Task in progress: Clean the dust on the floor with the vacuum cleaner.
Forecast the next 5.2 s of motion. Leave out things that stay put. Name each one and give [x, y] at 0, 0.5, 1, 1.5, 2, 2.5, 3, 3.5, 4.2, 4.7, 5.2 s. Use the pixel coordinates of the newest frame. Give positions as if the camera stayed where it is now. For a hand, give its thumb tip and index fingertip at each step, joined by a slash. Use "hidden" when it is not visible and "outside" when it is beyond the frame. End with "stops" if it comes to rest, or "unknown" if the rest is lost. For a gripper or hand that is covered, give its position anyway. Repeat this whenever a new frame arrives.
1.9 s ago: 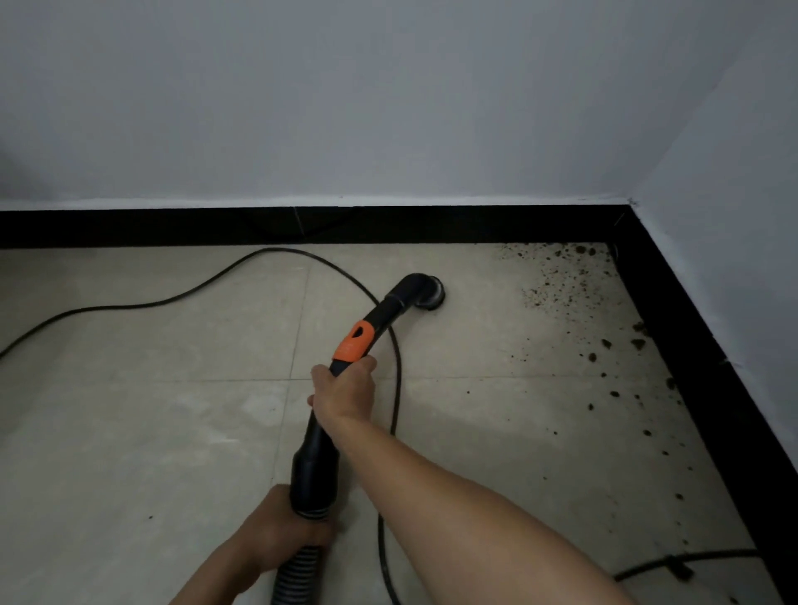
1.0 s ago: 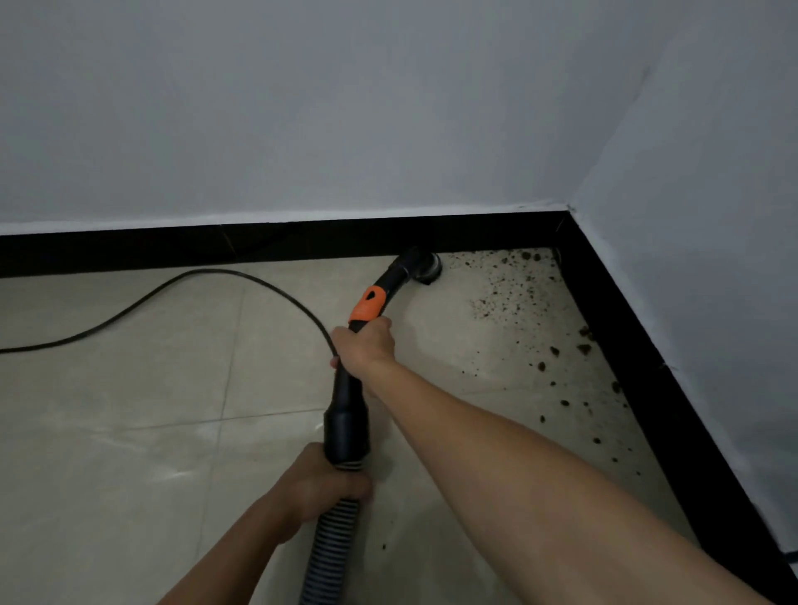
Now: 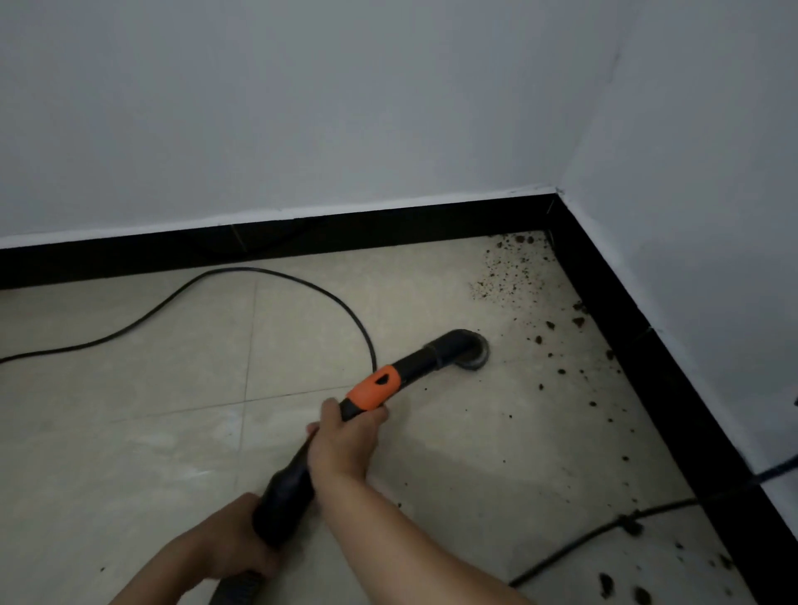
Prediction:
black and orange vacuum wand with hose: [374, 389] [362, 388] [253, 427] [296, 435] [361, 406] [525, 419] [621, 242] [546, 197] [499, 226] [420, 488] [469, 568]
left hand: [291, 503]/[286, 497] [268, 581]/[270, 556] outside outside outside/[221, 602] [370, 596]/[363, 547] [480, 460]/[452, 418] [489, 83]/[493, 126] [524, 154]/[507, 185] [483, 449]/[462, 455] [553, 546]/[529, 544]
right hand: [334, 402]/[359, 399] [318, 406]/[341, 399] [206, 469]/[230, 458] [214, 480]/[226, 470] [292, 438]/[301, 433] [442, 445]/[446, 452] [557, 294]/[565, 292] [524, 252]/[550, 231] [472, 299]/[503, 295] [346, 540]/[372, 563] [385, 591]/outside

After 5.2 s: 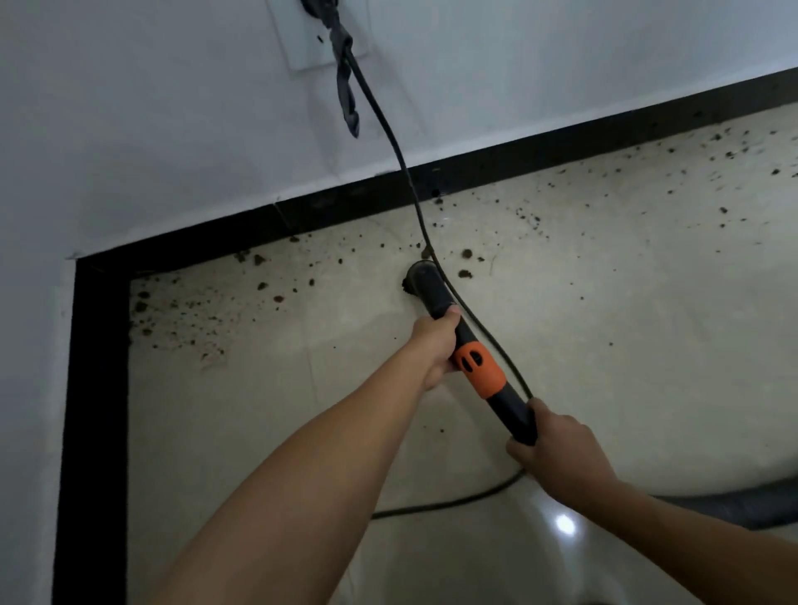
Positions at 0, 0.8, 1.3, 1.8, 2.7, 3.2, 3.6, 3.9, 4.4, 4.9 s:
black and orange vacuum wand with hose: [480, 371] [284, 454] [227, 495] [203, 440] [190, 374] [192, 342] [200, 339] [208, 352] [193, 369] [274, 343]
left hand: [456, 309]/[454, 324] [261, 388]/[278, 401] [182, 437]/[211, 447] [155, 397]/[182, 405] [159, 350]/[178, 352] [165, 320]/[179, 325] [168, 317]/[185, 322] [182, 325]/[198, 328] [173, 338]/[192, 343] [255, 307]/[268, 314]
right hand: [509, 439]/[523, 421] [295, 518]/[310, 492] [245, 549]/[257, 520] [233, 482]/[237, 455] [212, 411]/[218, 394] [215, 379]/[213, 364] [220, 373]/[219, 353] [221, 389]/[231, 368] [207, 408]/[219, 388] [282, 381]/[294, 365]

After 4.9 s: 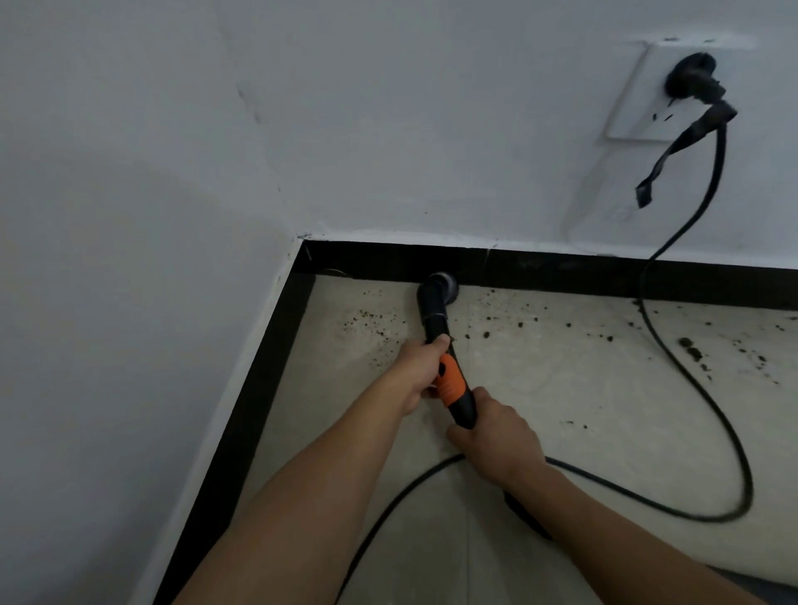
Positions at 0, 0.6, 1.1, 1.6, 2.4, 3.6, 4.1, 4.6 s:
black and orange vacuum wand with hose: [449, 379] [394, 418] [456, 415] [335, 450] [357, 503] [405, 448] [453, 404] [557, 446]
left hand: [444, 336]/[444, 349] [390, 371]/[394, 384] [456, 367]/[454, 381] [334, 402]/[340, 419] [353, 448]/[359, 467] [388, 400]/[393, 412] [429, 366]/[430, 377] [527, 402]/[522, 418]
right hand: [450, 423]/[465, 411] [393, 470]/[411, 457] [447, 466]/[466, 457] [341, 508]/[358, 484] [362, 564]/[381, 533] [425, 499]/[435, 474] [476, 447]/[479, 419] [594, 495]/[585, 464]

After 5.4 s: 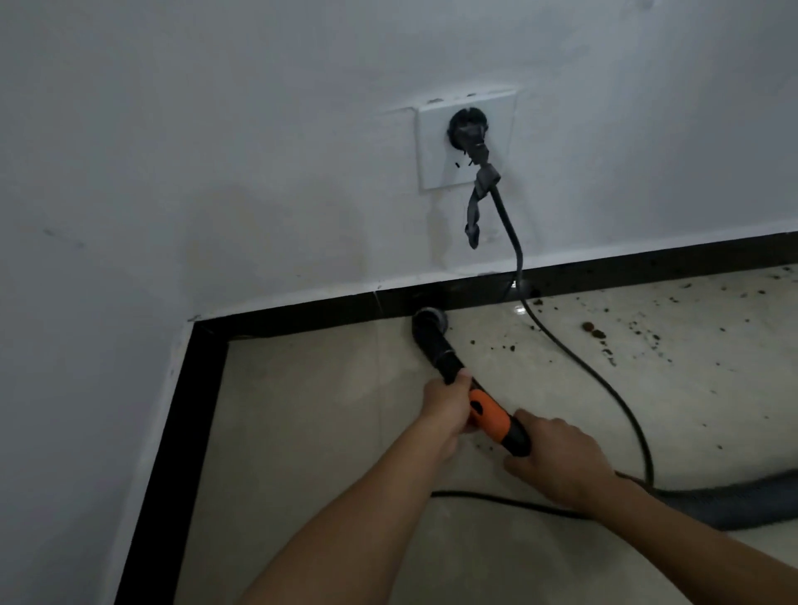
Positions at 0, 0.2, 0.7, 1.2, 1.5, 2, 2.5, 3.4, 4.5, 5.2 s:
black and orange vacuum wand with hose: [489, 415] [521, 431] [498, 422] [430, 495] [339, 486] [301, 516] [439, 588] outside [622, 403] [616, 547]
left hand: [463, 371]/[461, 387] [496, 381]/[490, 397] [475, 375]/[473, 392] [393, 451]/[405, 465] [309, 451]/[321, 465] [283, 473]/[294, 484] [422, 529]/[428, 550] [578, 541]/[573, 570] [623, 357]/[604, 365] [616, 497]/[604, 501]
right hand: [501, 455]/[509, 435] [532, 479]/[544, 458] [511, 465]/[522, 446] [458, 529]/[458, 496] [370, 510]/[372, 478] [327, 550]/[336, 514] outside/[467, 600] outside [620, 452]/[639, 448] [629, 603]/[653, 592]

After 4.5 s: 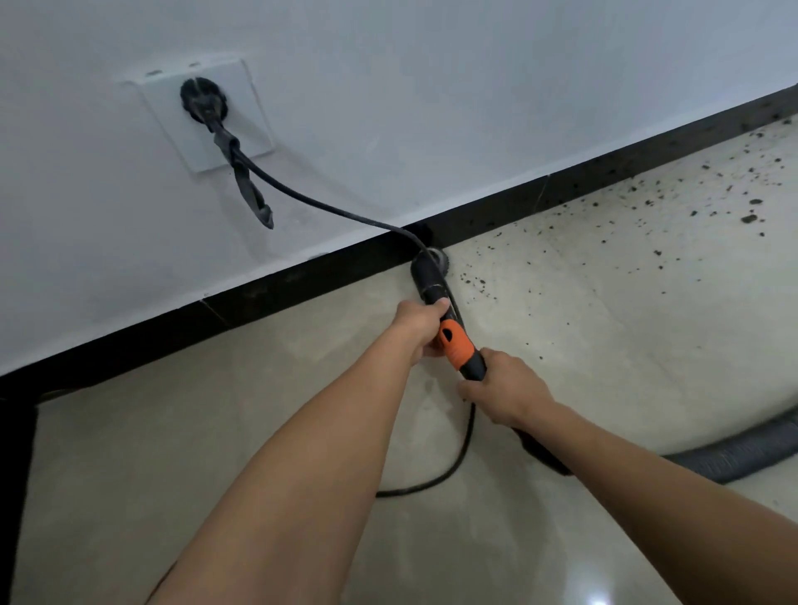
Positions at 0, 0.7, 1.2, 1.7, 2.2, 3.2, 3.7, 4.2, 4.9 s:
black and orange vacuum wand with hose: [455, 343] [458, 469] [475, 574] [378, 409] [457, 428] [437, 471] [371, 597] [424, 550] [534, 420]
left hand: [448, 302]/[440, 316] [449, 424]/[447, 433] [447, 519]/[436, 542] [364, 373]/[363, 388] [454, 388]/[448, 405] [423, 428]/[417, 443] [338, 556]/[331, 585] [399, 497]/[395, 525] [539, 374]/[524, 387]
right hand: [458, 386]/[474, 377] [474, 514]/[491, 496] outside/[513, 601] [400, 450]/[410, 430] [462, 474]/[479, 462] [458, 514]/[467, 491] outside/[407, 596] [447, 599]/[457, 563] [532, 471]/[553, 466]

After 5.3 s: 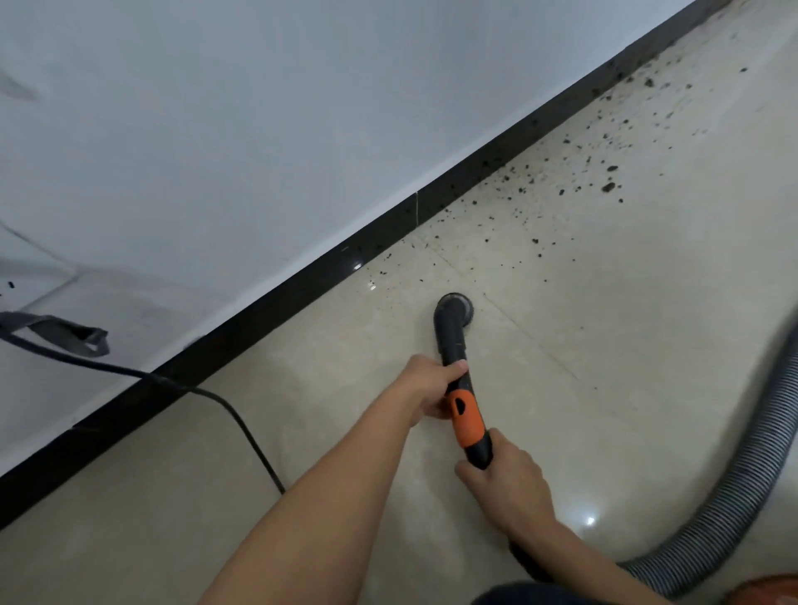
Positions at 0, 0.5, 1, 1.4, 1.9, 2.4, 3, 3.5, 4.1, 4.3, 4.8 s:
black and orange vacuum wand with hose: [465, 418] [390, 424] [401, 401] [417, 346] [438, 310] [449, 319] [494, 470] [547, 479] [528, 401] [538, 416] [589, 352]
left hand: [467, 367]/[457, 383] [382, 378]/[376, 396] [389, 366]/[383, 377] [408, 310]/[403, 323] [432, 272]/[424, 286] [447, 279]/[434, 290] [489, 409]/[477, 416] [571, 422]/[546, 423] [555, 355]/[535, 357] [548, 365]/[528, 367] [600, 302]/[576, 314]
right hand: [459, 463]/[477, 459] [402, 466]/[415, 451] [416, 440]/[424, 422] [419, 384]/[429, 373] [435, 343]/[447, 336] [446, 350]/[460, 341] [490, 502]/[512, 495] [527, 521]/[548, 527] [511, 439]/[525, 437] [533, 459]/[549, 452] [583, 386]/[601, 381]

